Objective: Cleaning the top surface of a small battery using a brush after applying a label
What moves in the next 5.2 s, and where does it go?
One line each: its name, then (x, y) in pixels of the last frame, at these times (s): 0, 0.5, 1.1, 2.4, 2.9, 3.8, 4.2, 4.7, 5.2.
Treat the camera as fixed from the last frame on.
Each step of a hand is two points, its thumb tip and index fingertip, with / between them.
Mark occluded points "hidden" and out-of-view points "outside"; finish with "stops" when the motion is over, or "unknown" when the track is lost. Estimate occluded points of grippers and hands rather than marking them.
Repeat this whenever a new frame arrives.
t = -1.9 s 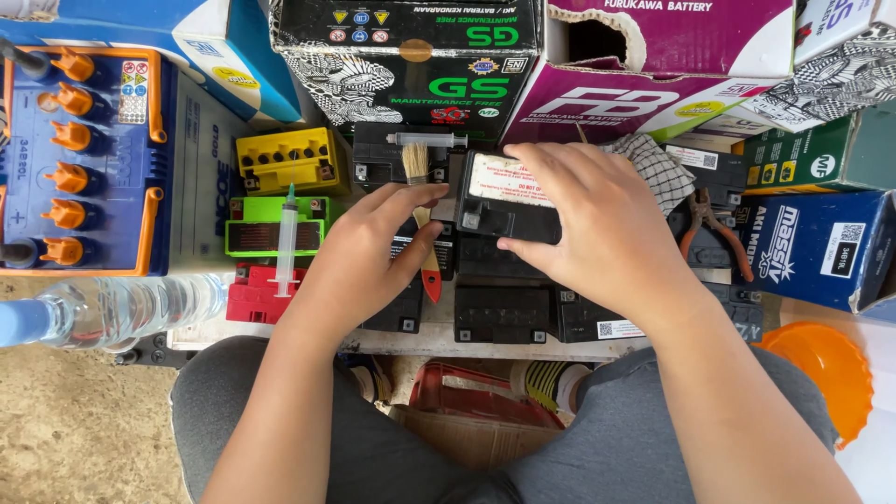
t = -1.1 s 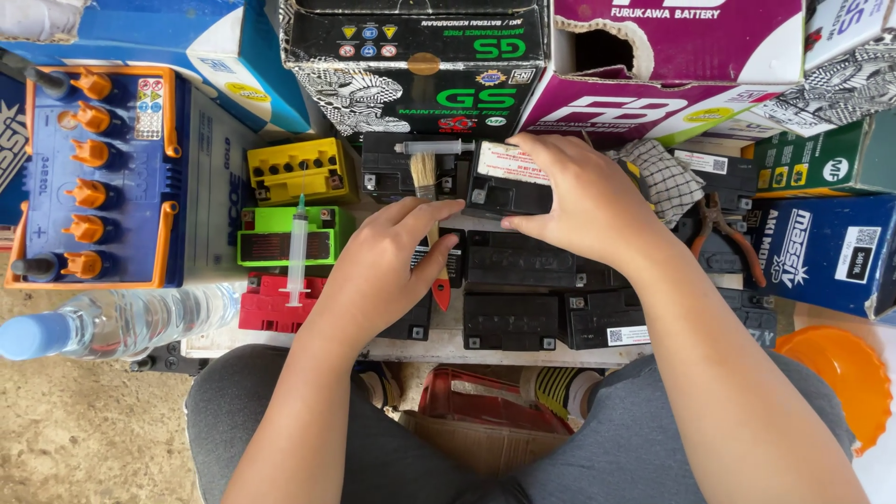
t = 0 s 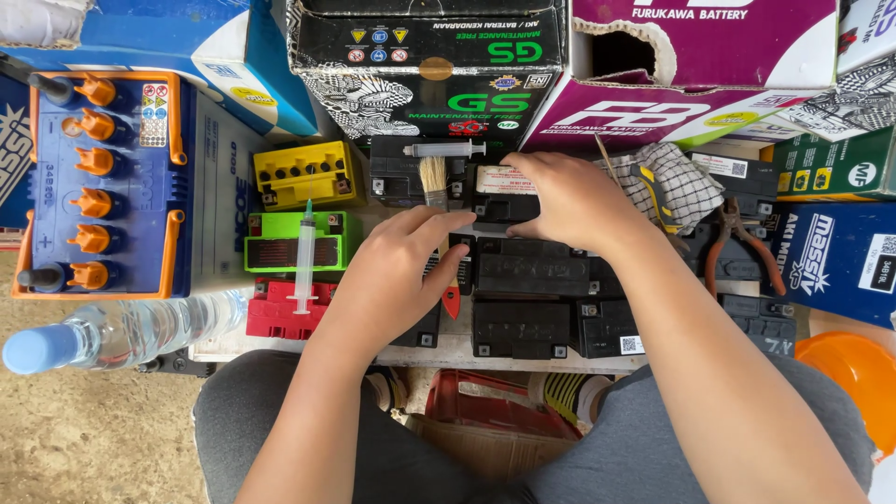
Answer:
plain black battery with embossed top: (532, 267) (532, 267) (532, 267) (558, 323) (553, 345) stops
wooden brush with red handle tip: (441, 232) (441, 232) (441, 232) (441, 232) (441, 232) (441, 232) (450, 257) (427, 257) (721, 500)
left hand: (461, 248)/(469, 218) (466, 251)/(474, 221) (467, 253)/(480, 224) (523, 363)/(539, 236) (522, 392)/(546, 278) (472, 392)/(477, 272) (466, 269)/(446, 238) (417, 282)/(389, 234) outside/(640, 417)
right hand: (510, 242)/(510, 162) (510, 237)/(506, 158) (514, 326)/(510, 219) (547, 354)/(546, 278) (553, 382)/(539, 302) (564, 406)/(612, 278) (573, 410)/(654, 308) (653, 436)/(730, 357) (645, 454)/(620, 394)

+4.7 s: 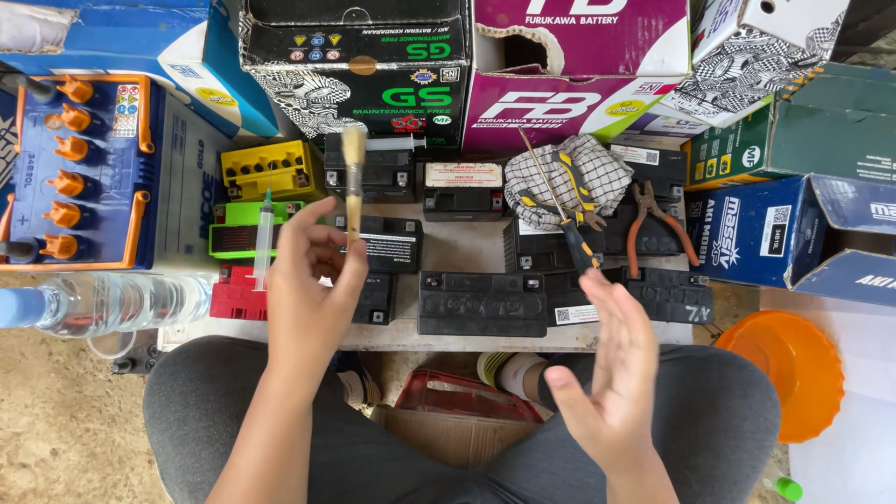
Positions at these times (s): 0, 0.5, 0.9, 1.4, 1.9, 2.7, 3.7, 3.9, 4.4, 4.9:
wooden brush with red handle tip: (353, 210) (559, 355) (576, 333) (647, 349) (556, 348) (544, 192) (510, 233) (558, 234) (559, 275) (556, 309)
left hand: (359, 248)/(334, 207) (561, 424)/(545, 348) (465, 364)/(416, 246) (464, 343)/(427, 234) (467, 343)/(426, 230) (468, 343)/(408, 218) (471, 343)/(451, 246) (469, 341)/(460, 257) stops
right hand: (558, 365)/(615, 290) (545, 375)/(530, 332) (589, 359)/(599, 305) (666, 369)/(658, 324) (571, 365)/(621, 331) (545, 185)/(575, 159) (511, 223)/(533, 192) (559, 210)/(582, 179) (554, 264)/(581, 241) (568, 300)/(602, 289)

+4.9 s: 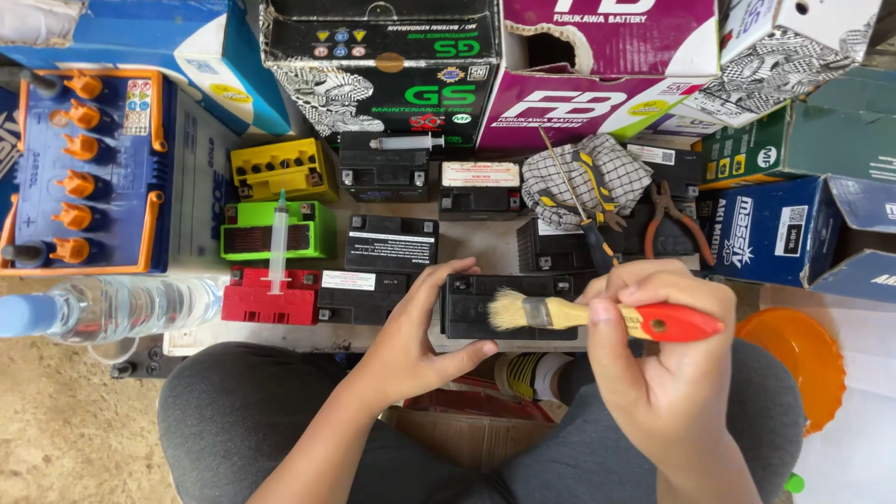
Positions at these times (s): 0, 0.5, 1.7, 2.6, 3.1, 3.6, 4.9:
wooden brush with red handle tip: (595, 316) (624, 316) (651, 322) (623, 308) (621, 308) (640, 307) (650, 297)
right hand: (603, 306)/(641, 296) (635, 309)/(669, 285) (661, 298)/(697, 283) (634, 294)/(666, 274) (627, 297)/(657, 277) (654, 295)/(689, 274) (662, 280)/(698, 259)

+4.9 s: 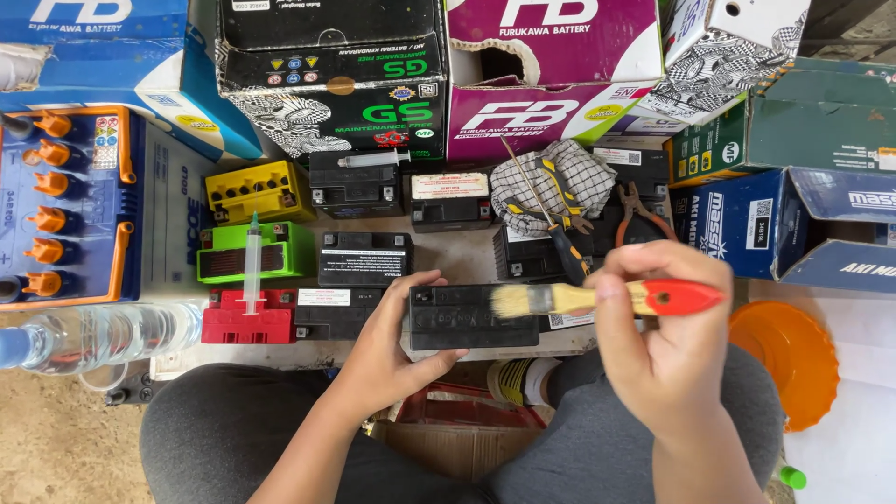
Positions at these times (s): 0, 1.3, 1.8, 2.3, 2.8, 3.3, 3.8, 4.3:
wooden brush with red handle tip: (599, 298) (572, 309) (506, 337) (494, 345) (640, 314) (647, 309) (620, 309) (655, 263)
right hand: (610, 281)/(642, 258) (582, 296)/(609, 271) (516, 340)/(528, 312) (505, 346)/(515, 322) (657, 275)/(684, 262) (657, 275)/(685, 249) (630, 272)/(660, 243) (676, 236)/(709, 211)

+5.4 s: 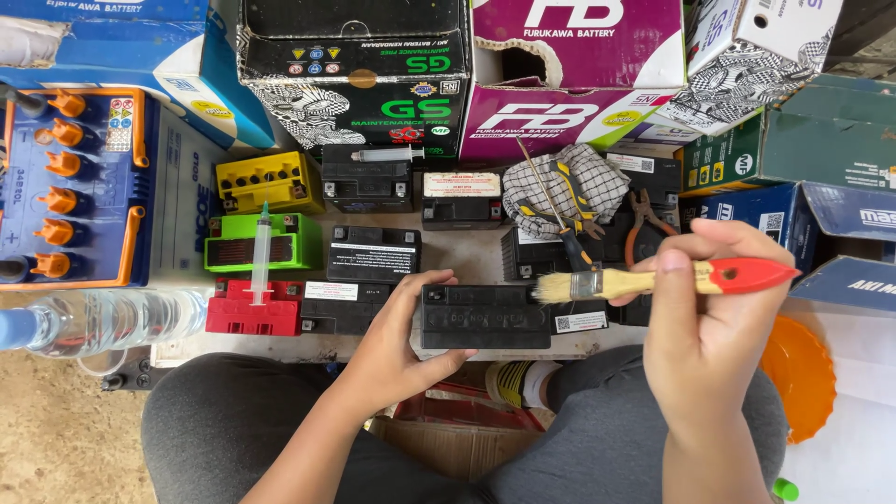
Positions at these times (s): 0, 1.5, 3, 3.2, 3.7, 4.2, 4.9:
wooden brush with red handle tip: (658, 281) (629, 302) (624, 306) (562, 327) (575, 317) (558, 316) (593, 279)
right hand: (677, 254)/(706, 235) (660, 275)/(683, 263) (651, 284)/(677, 266) (571, 313)/(585, 276) (588, 309)/(600, 272) (570, 309)/(580, 273) (596, 281)/(624, 257)

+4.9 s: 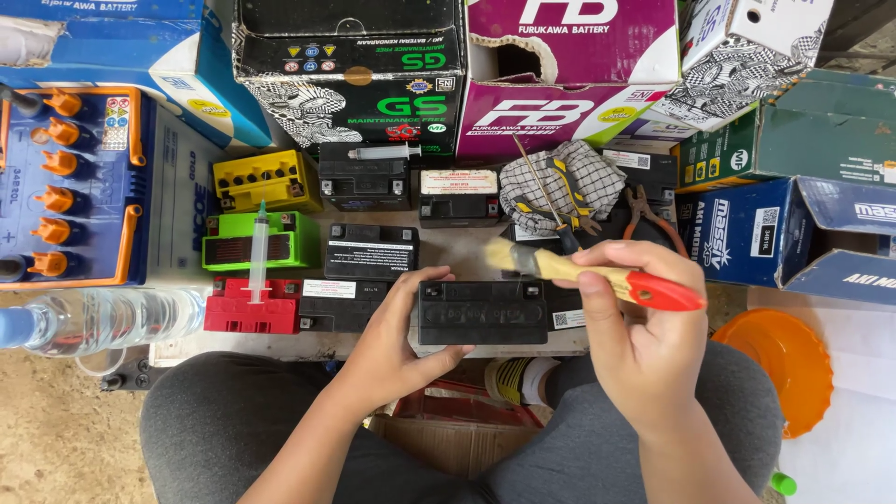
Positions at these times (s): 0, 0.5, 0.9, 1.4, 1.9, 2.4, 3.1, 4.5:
wooden brush with red handle tip: (588, 274) (552, 296) (553, 290) (536, 308) (565, 288) (555, 296) (547, 278) (563, 286)
right hand: (591, 276)/(619, 252) (555, 304)/(573, 282) (553, 297)/(570, 274) (540, 305)/(534, 291) (566, 291)/(586, 264) (564, 294)/(575, 265) (557, 283)/(567, 260) (579, 277)/(579, 259)

